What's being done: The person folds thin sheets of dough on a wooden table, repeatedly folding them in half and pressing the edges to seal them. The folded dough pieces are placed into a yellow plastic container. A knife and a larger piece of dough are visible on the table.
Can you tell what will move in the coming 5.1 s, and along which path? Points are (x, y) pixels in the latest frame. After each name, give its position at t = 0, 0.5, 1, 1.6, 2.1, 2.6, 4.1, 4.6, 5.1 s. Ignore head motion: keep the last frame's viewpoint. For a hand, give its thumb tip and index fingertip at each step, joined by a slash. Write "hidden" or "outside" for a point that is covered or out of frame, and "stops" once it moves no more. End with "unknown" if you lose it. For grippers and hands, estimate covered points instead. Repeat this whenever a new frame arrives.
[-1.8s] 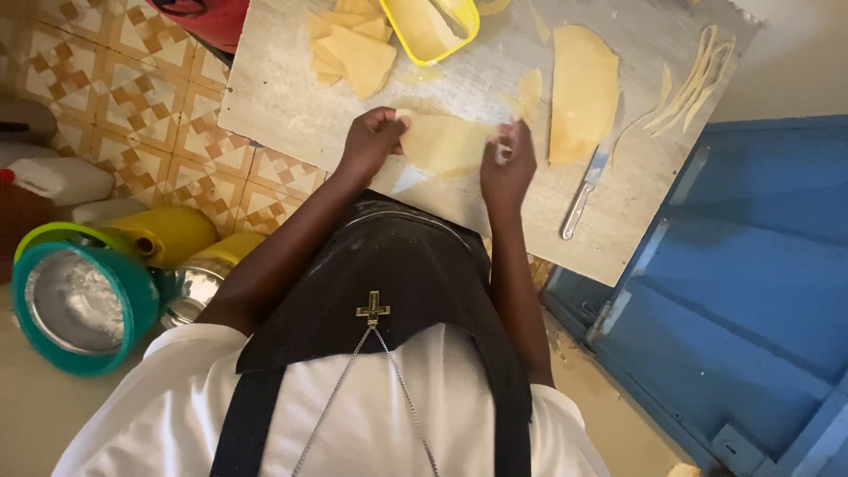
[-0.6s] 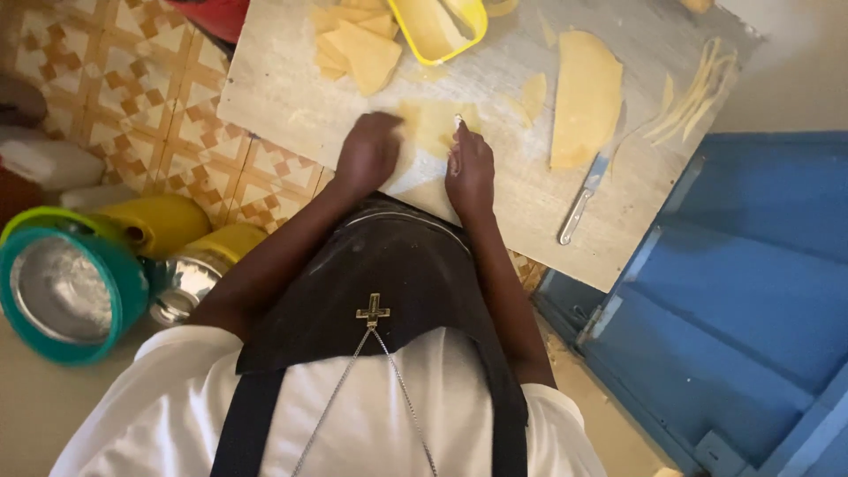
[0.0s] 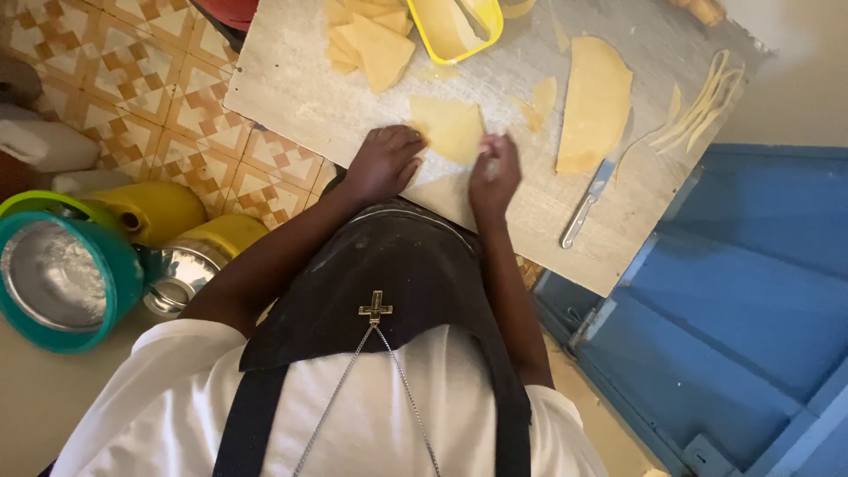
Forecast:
left hand: (420, 163)/(424, 146) (422, 168)/(434, 152) (416, 168)/(431, 150) (420, 166)/(435, 146) (425, 168)/(437, 151) (428, 166)/(440, 152) (421, 165)/(435, 149) stops
right hand: (481, 149)/(486, 137) (476, 128)/(502, 108) (463, 81)/(447, 21) (462, 88)/(460, 50) (464, 162)/(480, 143) (457, 175)/(474, 151) (464, 88)/(466, 69) (472, 88)/(460, 44) (458, 78)/(457, 51)

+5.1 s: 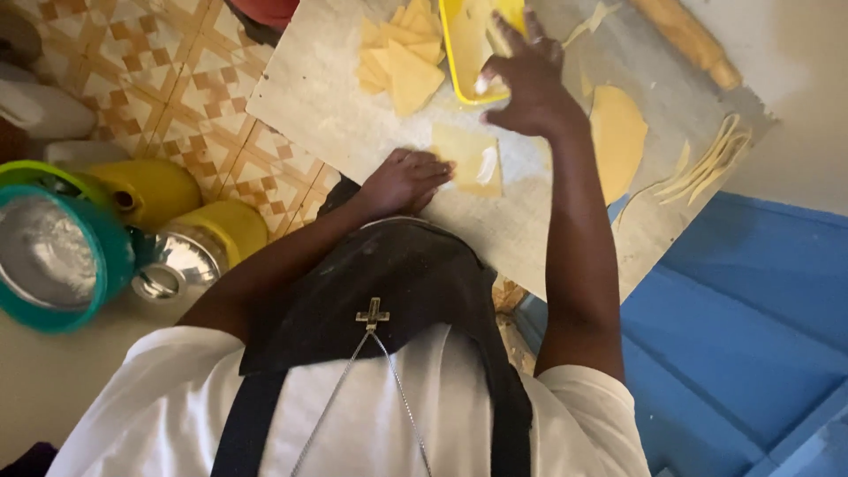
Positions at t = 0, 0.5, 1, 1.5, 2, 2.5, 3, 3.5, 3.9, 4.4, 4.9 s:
right hand: (484, 119)/(487, 94) (501, 188)/(495, 164) (485, 211)/(486, 180) (487, 209)/(489, 180) (490, 216)/(493, 187) (488, 221)/(492, 192) (495, 208)/(496, 178) (484, 132)/(469, 91) (485, 129)/(483, 101) (494, 159)/(507, 136) (473, 137)/(477, 106)

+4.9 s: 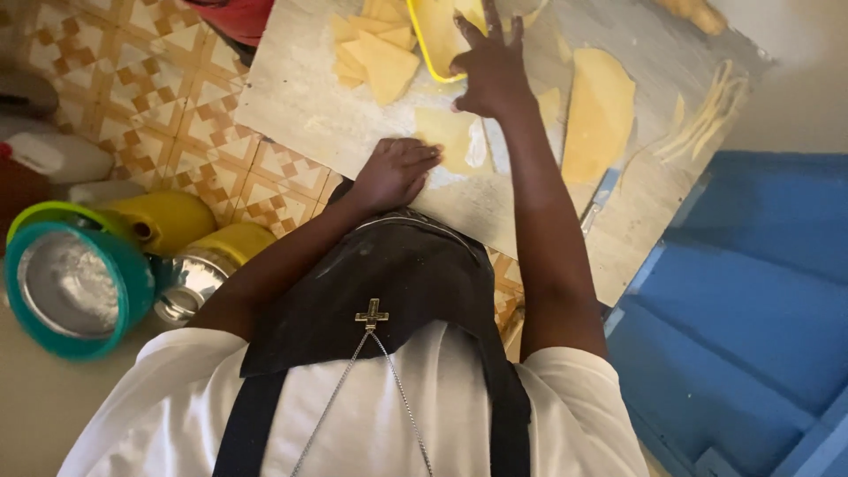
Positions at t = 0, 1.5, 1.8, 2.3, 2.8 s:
left hand: (424, 174)/(441, 159) (437, 167)/(436, 162) stops
right hand: (450, 110)/(450, 79) (476, 176)/(473, 142) (487, 192)/(482, 163) (485, 192)/(481, 161) (475, 191)/(470, 158)

